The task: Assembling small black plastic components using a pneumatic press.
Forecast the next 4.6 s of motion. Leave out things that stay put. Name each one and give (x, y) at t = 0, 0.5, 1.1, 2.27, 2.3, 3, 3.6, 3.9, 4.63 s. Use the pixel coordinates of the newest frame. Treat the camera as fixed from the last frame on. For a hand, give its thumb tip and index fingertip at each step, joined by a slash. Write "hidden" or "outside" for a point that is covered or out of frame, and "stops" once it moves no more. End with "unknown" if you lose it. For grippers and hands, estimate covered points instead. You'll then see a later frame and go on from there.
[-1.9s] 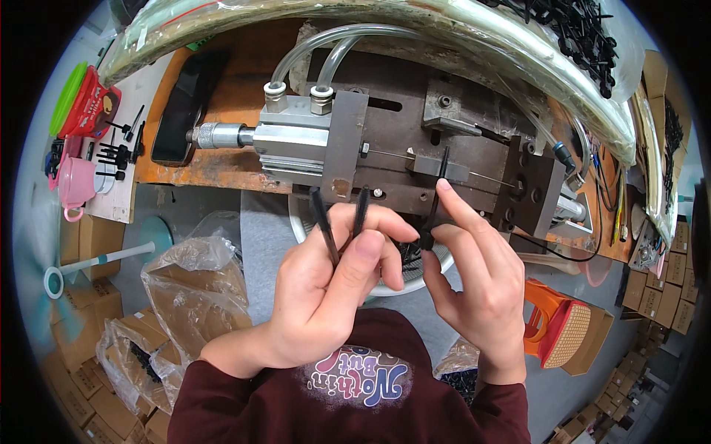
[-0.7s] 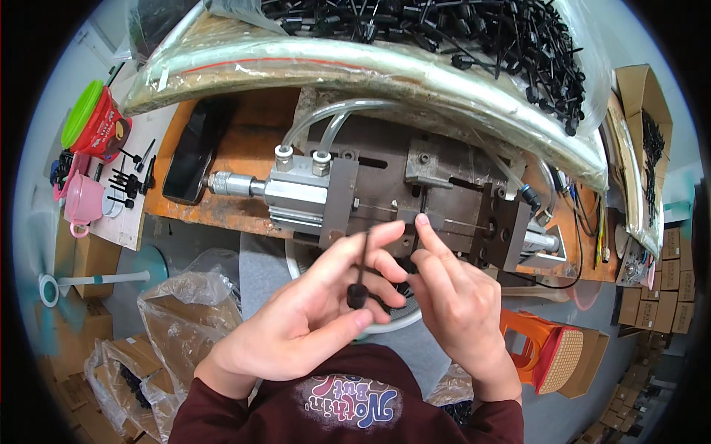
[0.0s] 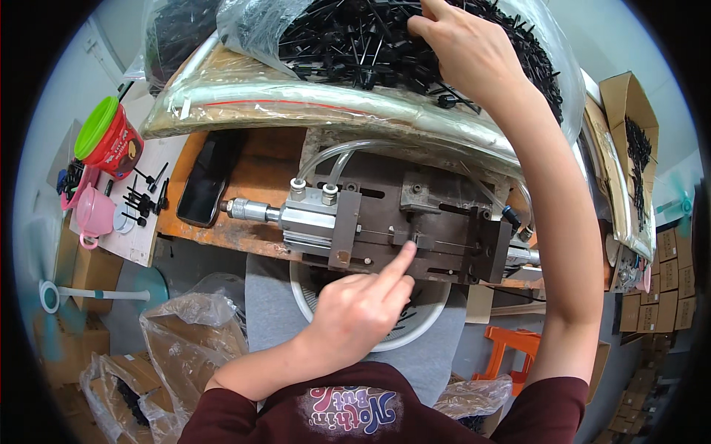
bunch of black plastic stem parts: hidden (534, 49) (577, 76) (493, 314) (492, 313) (508, 299) (475, 302) hidden hidden
black plastic stem part: hidden hidden hidden (417, 232) (416, 232) (415, 247) hidden hidden hidden
black plastic stem part: hidden hidden hidden hidden hidden hidden hidden (444, 315) (416, 233)
black plastic stem part: hidden hidden hidden hidden hidden hidden hidden (484, 305) (520, 282)
left hand: (399, 303)/(399, 286) (407, 297)/(407, 280) (433, 248)/(451, 208) (398, 295)/(409, 273) (398, 294)/(410, 273) (403, 311)/(410, 290) (427, 329)/(439, 292) (423, 341)/(436, 312) (403, 297)/(411, 277)
right hand: (437, 44)/(433, 37) (504, 55)/(505, 56) (562, 69)/(556, 61) (465, 289)/(493, 282) (465, 289)/(492, 283) (482, 278)/(492, 267) (497, 290)/(491, 289) (515, 272)/(500, 243) (543, 320)/(539, 274)

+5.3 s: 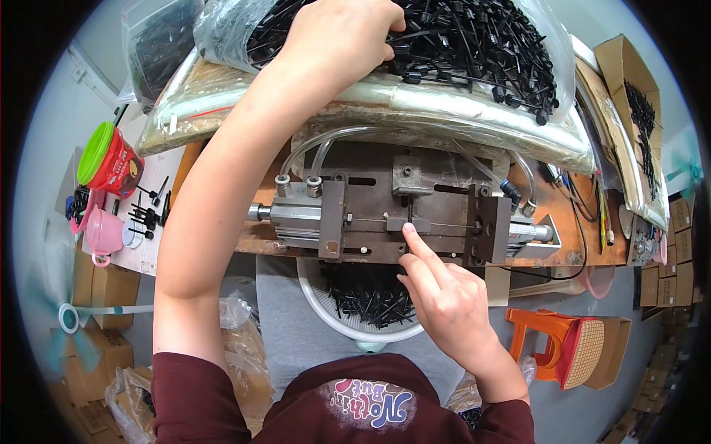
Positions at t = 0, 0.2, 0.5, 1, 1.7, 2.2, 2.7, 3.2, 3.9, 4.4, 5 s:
black plastic stem part: hidden (404, 28) (387, 131) (413, 228) hidden hidden hidden hidden hidden hidden hidden
black plastic stem part: hidden hidden hidden hidden (436, 194) (406, 224) (413, 219) (414, 269) hidden hidden hidden
bunch of black plastic stem parts: hidden hidden hidden hidden hidden hidden (465, 58) (496, 38) (462, 280) (480, 292) hidden
black plastic stem part: hidden hidden hidden hidden hidden hidden hidden hidden (415, 251) (413, 217) hidden
left hand: (388, 49)/(392, 28) (392, 46)/(394, 27) (384, 199)/(384, 162) (401, 291)/(402, 275) (424, 262)/(425, 226) (408, 294)/(401, 275) (411, 281)/(409, 266) (411, 327)/(407, 302) (416, 295)/(417, 263) (403, 280)/(408, 261) (410, 305)/(414, 277)
right hand: (414, 282)/(413, 264) (406, 283)/(413, 260) (441, 121)/(450, 104) (434, 62)/(435, 52) (438, 217)/(436, 208) (459, 77)/(444, 39) (468, 81)/(458, 55) (476, 48)/(483, 48) (449, 254)/(443, 222) (468, 268)/(481, 258) (445, 284)/(470, 251)

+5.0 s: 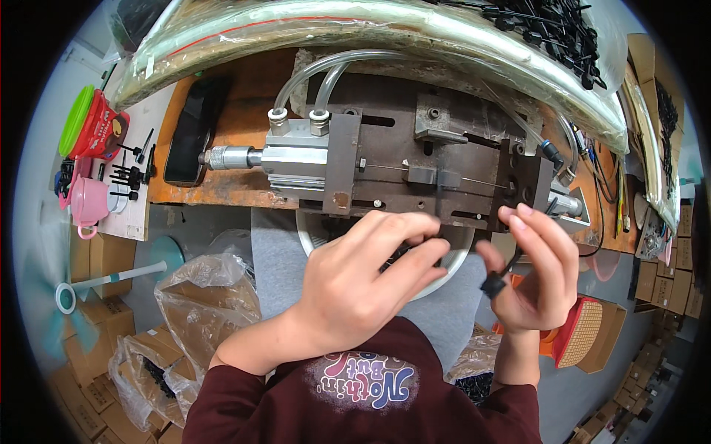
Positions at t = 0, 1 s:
black plastic stem part: (513, 261) (428, 173)
left hand: (427, 274)/(437, 242) outside
right hand: (471, 253)/(509, 219) (427, 240)/(432, 232)

